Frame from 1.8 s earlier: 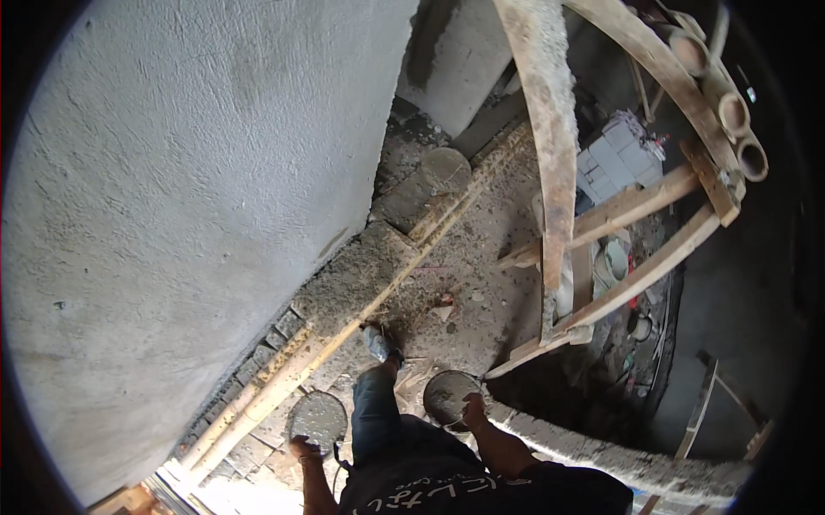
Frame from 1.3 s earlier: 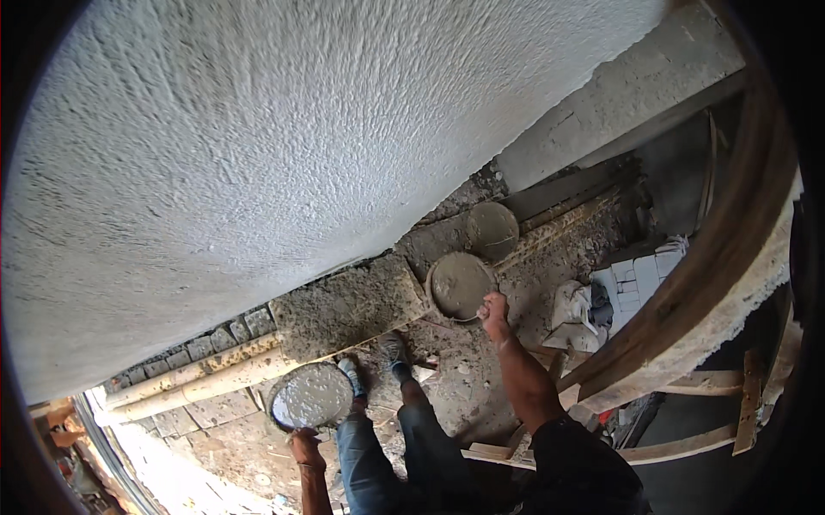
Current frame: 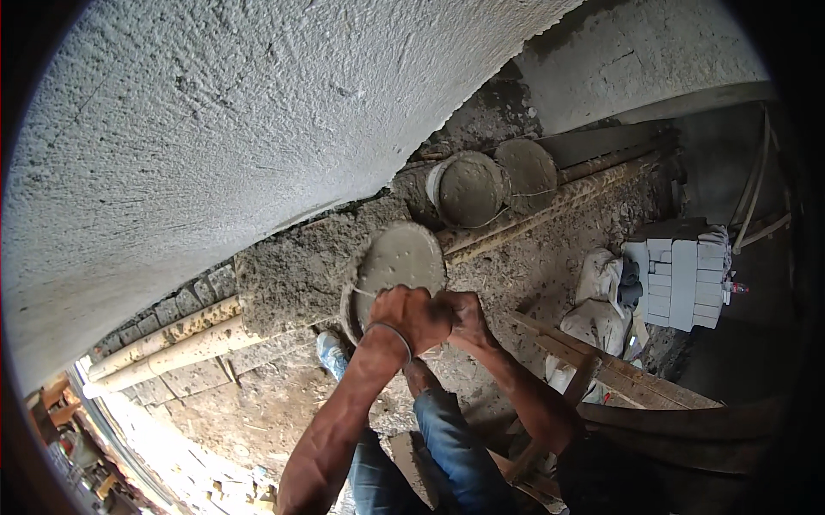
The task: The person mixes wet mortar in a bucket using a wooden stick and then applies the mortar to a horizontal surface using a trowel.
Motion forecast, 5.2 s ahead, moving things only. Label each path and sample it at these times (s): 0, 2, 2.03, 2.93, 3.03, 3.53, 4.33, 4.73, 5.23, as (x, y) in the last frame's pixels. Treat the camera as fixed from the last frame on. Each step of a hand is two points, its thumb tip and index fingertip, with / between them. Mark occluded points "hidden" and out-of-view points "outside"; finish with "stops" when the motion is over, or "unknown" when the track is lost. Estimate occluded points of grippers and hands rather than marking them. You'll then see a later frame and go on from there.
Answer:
bucket filled with wet mortar: (394, 277) (399, 205) stops
right hand: (432, 316)/(439, 316) (458, 461)/(462, 453) (462, 462)/(465, 456) outside/(452, 514) outside outside (559, 471)/(555, 470) (562, 468)/(559, 467) (578, 458)/(575, 459)

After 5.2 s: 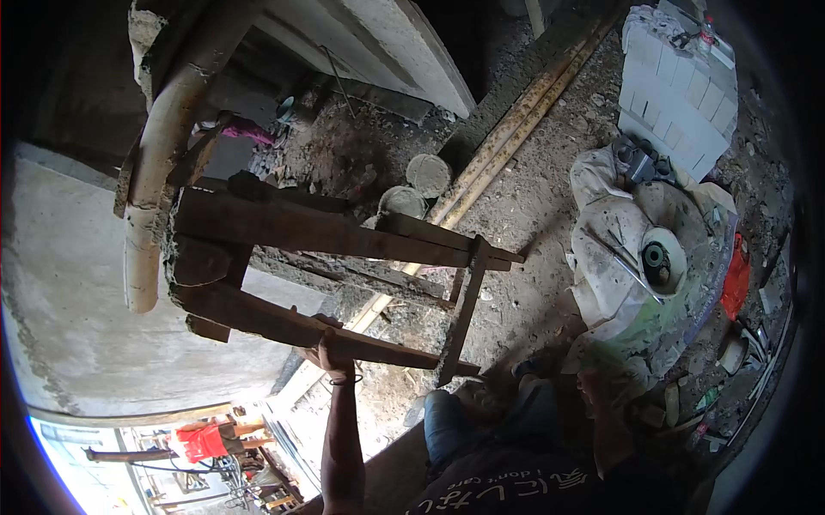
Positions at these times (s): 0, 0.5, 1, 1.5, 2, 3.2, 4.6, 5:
empty cement-stained bucket with wire handle: (732, 353) (732, 353) (732, 353) (732, 353) (732, 353) (732, 353) (750, 305) (714, 233)
left hand: (329, 329)/(296, 308) (330, 328)/(301, 316) (330, 311)/(298, 305) (323, 308)/(309, 304) (312, 317)/(279, 320) (728, 352)/(734, 346) (635, 335)/(627, 323) (623, 336)/(610, 331)
right hand: (577, 373)/(577, 376) (571, 375)/(571, 376) (615, 400)/(609, 400) (592, 386)/(589, 385) (576, 405)/(581, 396) (711, 389)/(707, 393) (748, 295)/(748, 289) (729, 246)/(724, 230)

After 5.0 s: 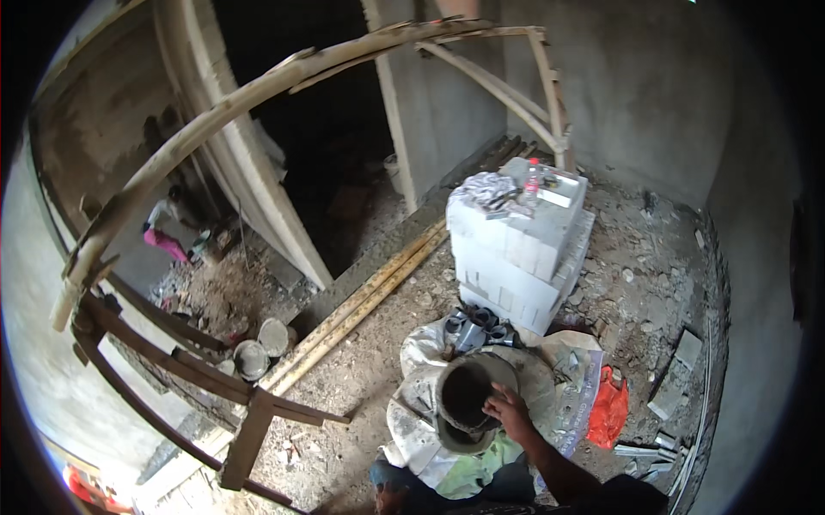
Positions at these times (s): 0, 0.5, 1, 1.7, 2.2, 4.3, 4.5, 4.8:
empty cement-stained bucket with wire handle: (474, 391) (323, 354) (255, 320) (275, 304) (311, 255) (401, 167) (400, 182) (406, 174)
left hand: (402, 486)/(391, 482) (284, 429)/(279, 420) (231, 326)/(246, 326) (250, 272)/(258, 278) (287, 235)/(289, 242) (405, 137)/(405, 141) (385, 163)/(385, 167) (387, 163)/(387, 166)
right hand: (493, 401)/(494, 386) (329, 346)/(335, 340) (236, 336)/(247, 331) (352, 267)/(361, 267) (387, 183)/(394, 182) unknown

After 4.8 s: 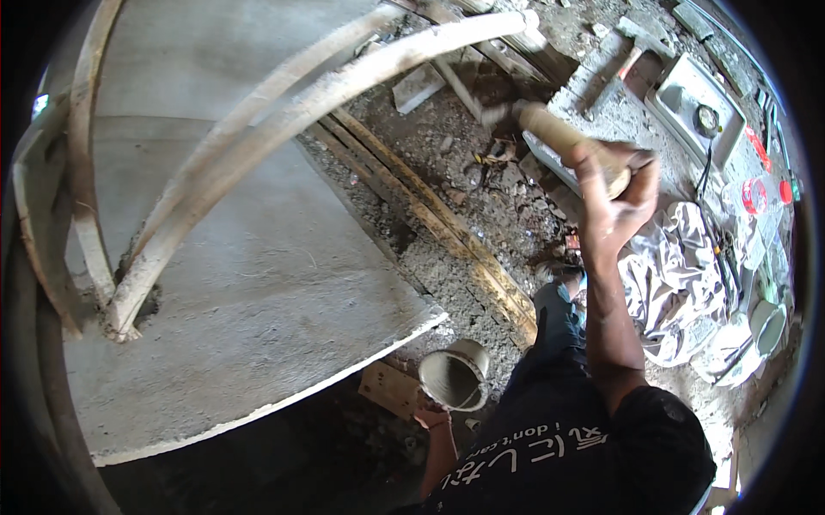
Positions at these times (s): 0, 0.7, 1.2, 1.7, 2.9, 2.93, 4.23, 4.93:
empty cement-stained bucket with wire handle: (455, 375) (468, 377) (508, 393) (453, 325) (370, 206) (370, 204) (398, 199) (406, 211)
trowel with wooden handle: (522, 116) (493, 285) (471, 250) (414, 173) (368, 127) (365, 128) (340, 157) (361, 180)
left hand: (416, 403)/(424, 404) (461, 404)/(468, 401) (501, 412)/(508, 409) (441, 355)/(454, 351) (364, 216)/(372, 214) (363, 215)/(371, 212) (382, 208)/(396, 202) (396, 219)/(408, 210)
right hand: (588, 152)/(611, 155) (504, 292)/(500, 296) (486, 273)/(491, 269) (430, 188)/(432, 181) (374, 128)/(381, 127) (372, 128)/(377, 125) (350, 154)/(352, 152) (372, 172)/(371, 172)

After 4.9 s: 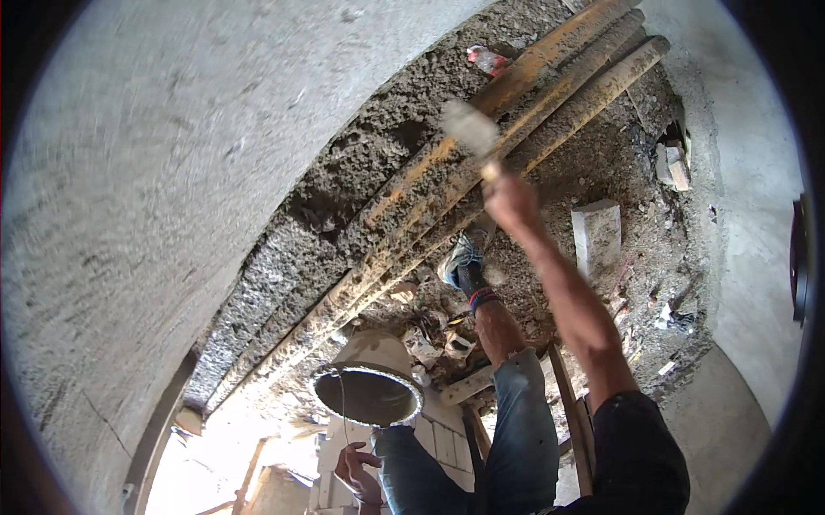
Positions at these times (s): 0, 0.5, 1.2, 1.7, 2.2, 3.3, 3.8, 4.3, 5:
empty cement-stained bucket with wire handle: (369, 382) (340, 411) (342, 400) (321, 384) (310, 408) (320, 401) (314, 414) (327, 407) (312, 397)
trowel with wooden handle: (476, 136) (393, 225) (528, 177) (428, 280) (362, 327) (403, 293) (414, 298) (394, 304) (381, 221)
left hand: (348, 449)/(366, 446) (323, 466)/(341, 462) (315, 458)/(334, 455) (293, 453)/(307, 450) (290, 465)/(304, 461) (296, 464)/(313, 461) (296, 469)/(310, 464) (309, 468)/(317, 462) (305, 459)/(307, 453)
right hand: (488, 190)/(489, 177) (392, 255)/(402, 237) (524, 216)/(536, 207) (412, 312)/(428, 298) (386, 372)/(393, 349) (393, 330)/(408, 316) (422, 332)/(428, 318) (404, 338)/(411, 317) (413, 233)/(406, 217)

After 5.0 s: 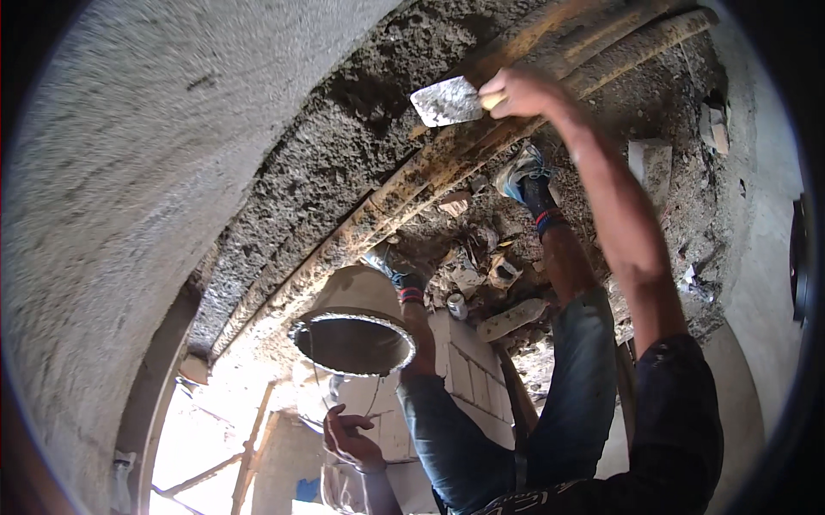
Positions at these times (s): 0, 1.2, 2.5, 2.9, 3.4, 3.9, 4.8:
empty cement-stained bucket with wire handle: (353, 327) (345, 316) (291, 298) (285, 288) (283, 284) (286, 288) (293, 318)
trowel with wooden handle: (455, 102) (345, 156) (327, 165) (263, 232) (295, 186) (387, 140) (345, 128)
left hand: (345, 415)/(346, 406) (342, 377)/(358, 366) (275, 349)/(277, 344) (260, 337)/(261, 327) (259, 333)/(255, 321) (258, 338)/(257, 326) (263, 361)/(267, 351)
right hand: (496, 118)/(484, 101) (376, 163)/(364, 145) (347, 164)/(343, 155) (312, 225)/(293, 205) (350, 180)/(333, 165) (425, 151)/(424, 128) (370, 123)/(360, 104)

